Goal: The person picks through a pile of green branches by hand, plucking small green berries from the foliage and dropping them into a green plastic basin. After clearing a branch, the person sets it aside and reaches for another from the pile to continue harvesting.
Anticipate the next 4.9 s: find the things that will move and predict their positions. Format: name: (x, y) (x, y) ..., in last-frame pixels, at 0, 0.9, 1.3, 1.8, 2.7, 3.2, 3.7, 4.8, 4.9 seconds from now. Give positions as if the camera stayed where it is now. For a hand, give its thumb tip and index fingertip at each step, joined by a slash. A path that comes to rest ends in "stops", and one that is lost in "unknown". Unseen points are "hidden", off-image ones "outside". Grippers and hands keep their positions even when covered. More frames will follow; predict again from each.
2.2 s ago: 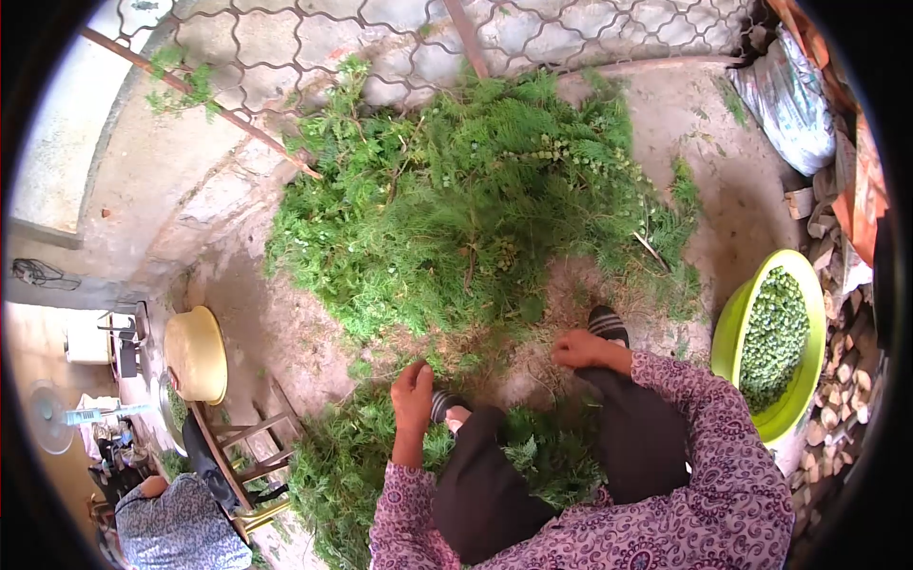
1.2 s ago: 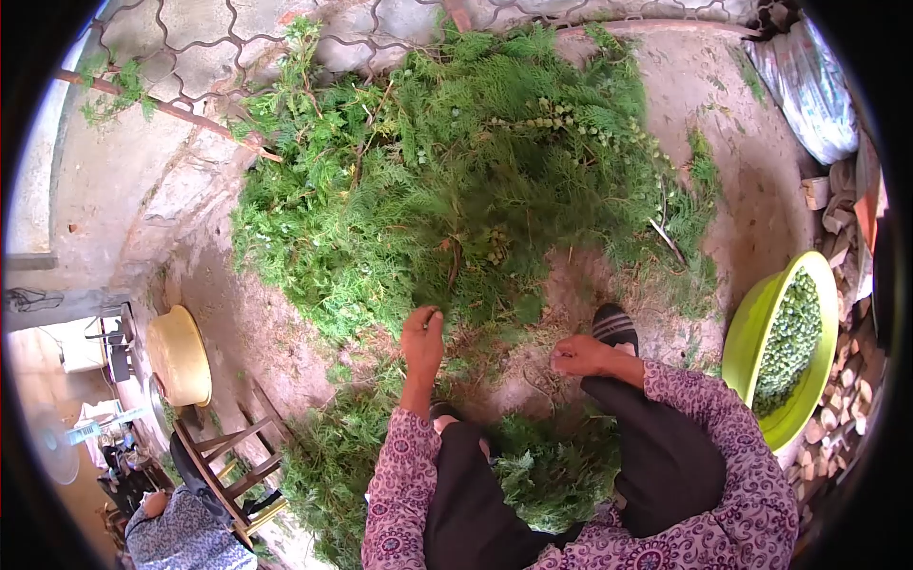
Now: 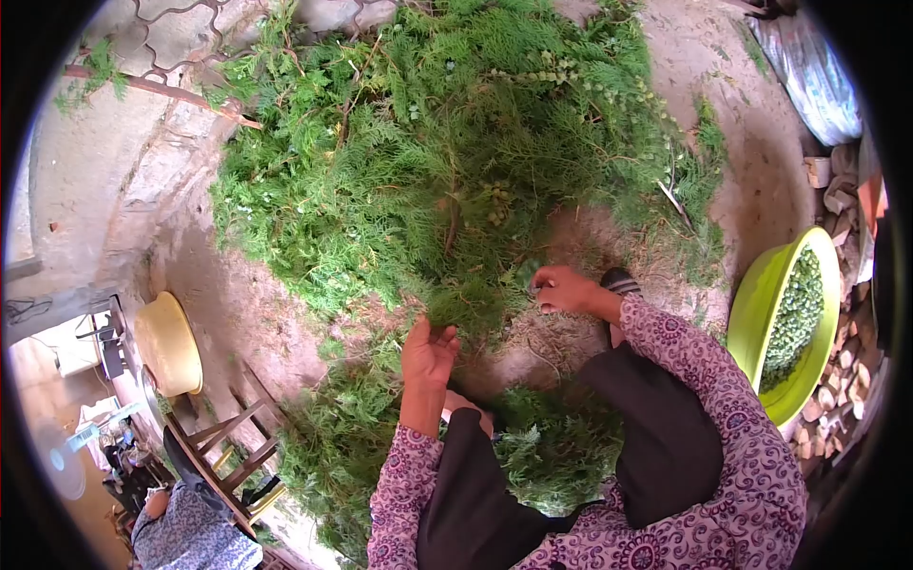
small green cypress sprig: (465, 305) (527, 376) (528, 379) hidden hidden hidden hidden hidden hidden
cypress branch with green berries: (454, 192) (454, 192) (454, 192) (454, 192) (472, 158) (469, 261) (498, 279) stops
left hand: (422, 317)/(429, 317) (525, 363)/(516, 337) (513, 347)/(503, 331) (466, 283)/(456, 257) (479, 243)/(472, 232) (517, 347)/(512, 334) (508, 339)/(507, 320) (474, 305)/(498, 311) (475, 306)/(498, 315)
right hand: (539, 297)/(535, 292) (548, 368)/(550, 355) (546, 342)/(551, 333) (547, 343)/(552, 334) (552, 343)/(553, 334) (532, 319)/(534, 324) (523, 335)/(534, 333) (548, 301)/(542, 299) (549, 298)/(542, 295)

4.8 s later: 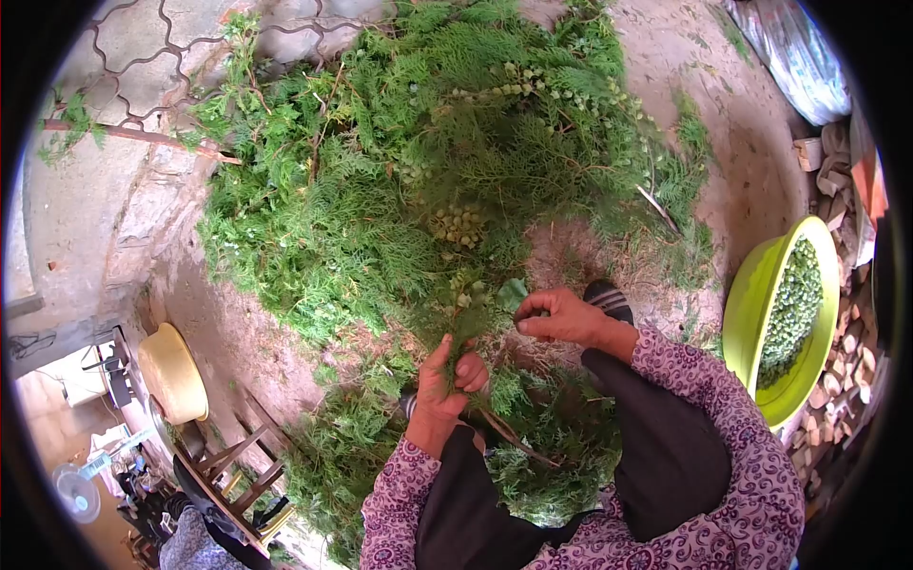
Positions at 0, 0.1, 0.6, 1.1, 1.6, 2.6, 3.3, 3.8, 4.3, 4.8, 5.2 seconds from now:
cypress branch with green berries: (456, 311) (456, 314) (469, 326) (484, 334) (465, 333) (486, 355) (492, 365) (521, 536) (465, 472) (452, 508) (443, 481)
handful of green berries: hidden hidden hidden hidden (542, 294) (545, 299) (539, 331) outside hidden hidden hidden
left hand: (446, 336)/(469, 341) (447, 337)/(469, 345) (466, 349)/(490, 349) (482, 366)/(487, 343) (465, 355)/(478, 349) (481, 378)/(473, 345) (491, 390)/(485, 357) outside outside outside outside
right hand: (521, 326)/(517, 323) (521, 323)/(517, 320) (509, 332)/(499, 312) (517, 346)/(503, 331) (545, 303)/(533, 294) (549, 303)/(533, 291) (536, 367)/(516, 344) outside (692, 566)/(688, 540) outside outside/(596, 549)

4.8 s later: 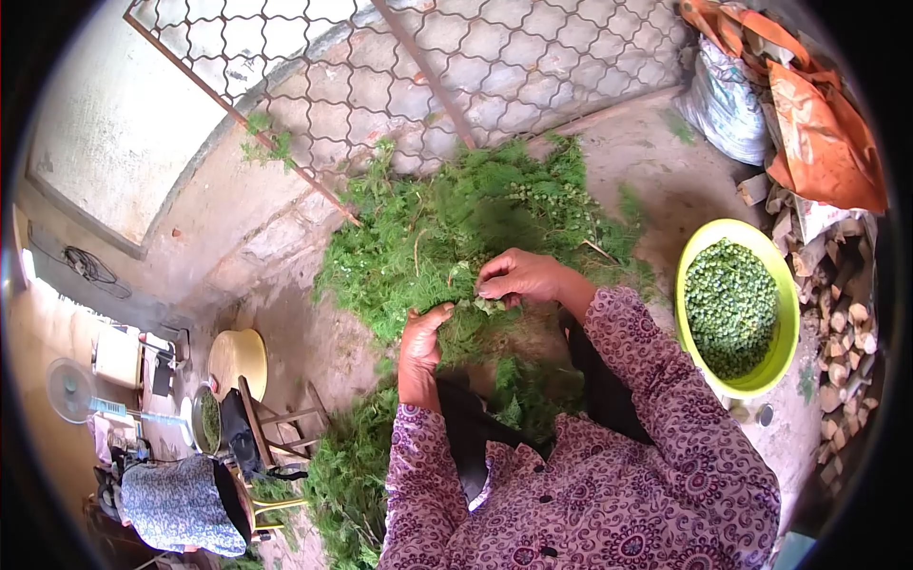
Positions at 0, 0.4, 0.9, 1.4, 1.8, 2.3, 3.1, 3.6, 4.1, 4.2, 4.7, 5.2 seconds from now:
cypress branch with green berries: (449, 289) (449, 282) (453, 295) (459, 309) (458, 305) (442, 302) (461, 302) (444, 301) (452, 305) (443, 304) (448, 304) (456, 303)
handful of green berries: hidden hidden hidden hidden hidden (488, 288) (485, 281) (496, 279) (509, 256) (511, 251) (503, 275) (494, 298)
right hand: (482, 290)/(484, 296) (487, 254)/(487, 253) (479, 271)/(468, 270) (476, 298)/(471, 297) (473, 291)/(468, 289) (478, 284)/(468, 275) (478, 299)/(473, 278) (480, 267)/(474, 266) (482, 268)/(479, 263) (491, 251)/(489, 247) (470, 295)/(467, 293) (472, 294)/(469, 287)

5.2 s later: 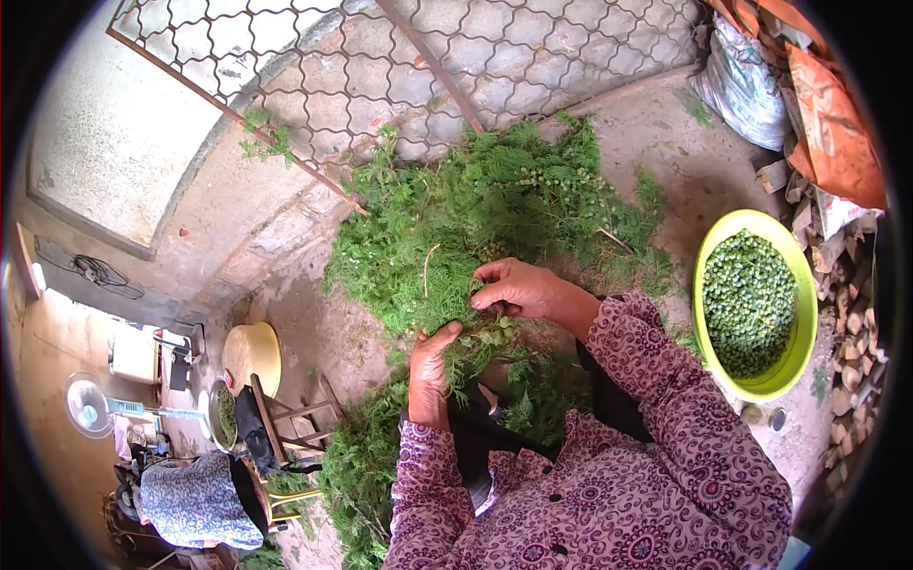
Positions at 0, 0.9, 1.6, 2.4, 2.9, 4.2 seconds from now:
cypress branch with green berries: (459, 311) (439, 283) (436, 288) (431, 288) (457, 304) (453, 295)
left hand: (456, 325)/(454, 309) (448, 310)/(440, 295) (455, 314)/(450, 296) (447, 310)/(454, 299) (473, 325)/(468, 308) (457, 318)/(450, 304)
right hand: (475, 302)/(473, 293) (747, 230)/(765, 214) (469, 306)/(475, 306) (493, 277)/(485, 271) (486, 297)/(475, 286) (490, 293)/(487, 284)

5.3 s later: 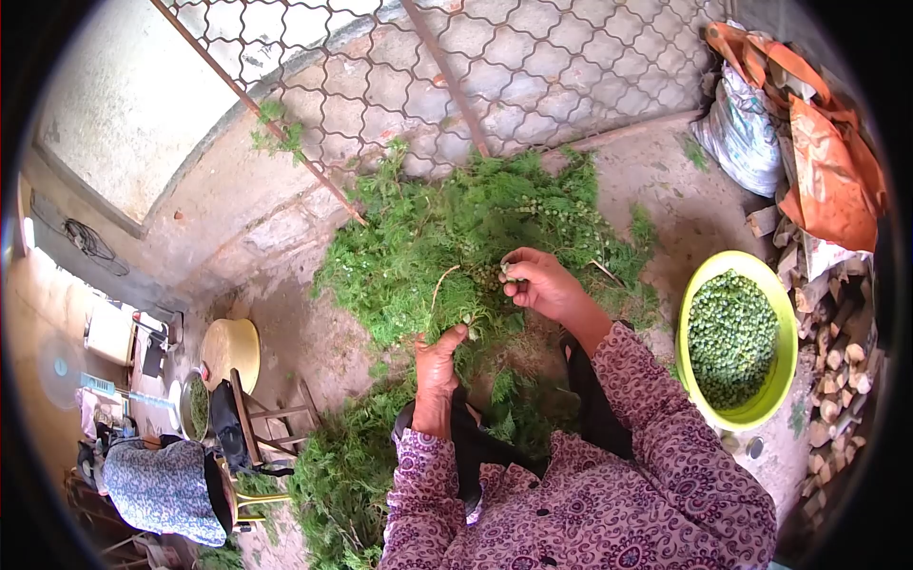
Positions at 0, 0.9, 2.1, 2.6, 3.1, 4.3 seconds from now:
cypress branch with green berries: (456, 302) (457, 303) (449, 298) (431, 294) (415, 317) (417, 360)
handful of green berries: (511, 278) hidden hidden (567, 262) hidden hidden
left hand: (463, 328)/(456, 316) (477, 329)/(470, 314) (463, 319)/(458, 310) (428, 312)/(442, 314) (409, 319)/(420, 321) (433, 386)/(426, 368)
right hand: (508, 270)/(503, 266) (480, 320)/(484, 317) (477, 323)/(480, 328) (569, 245)/(562, 244) (724, 309)/(739, 303) (545, 311)/(548, 308)

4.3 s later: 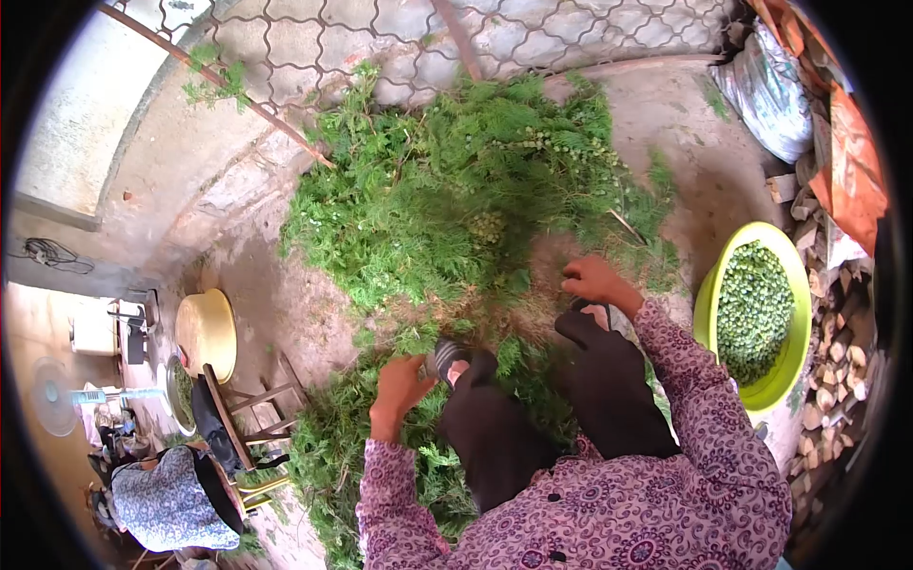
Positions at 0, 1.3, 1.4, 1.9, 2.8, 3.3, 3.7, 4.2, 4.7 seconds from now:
leafy cypress branch: (414, 249) (412, 214) (414, 216) (445, 233) (445, 233) (445, 233) (445, 233) (480, 222) (481, 222)
left hand: (434, 381)/(423, 357) (432, 251)/(435, 240) (433, 254)/(434, 245) (481, 268)/(483, 238) (383, 308)/(377, 301) (390, 315)/(388, 311) (518, 310)/(522, 290) (451, 249)/(442, 246) (442, 250)/(441, 250)
right hand: (568, 285)/(569, 277) (545, 300)/(542, 297) (546, 299)/(542, 295) (546, 299)/(542, 297) (537, 307)/(534, 304) (537, 306)/(533, 304) (523, 282)/(516, 294) (541, 299)/(541, 308) (553, 285)/(551, 293)

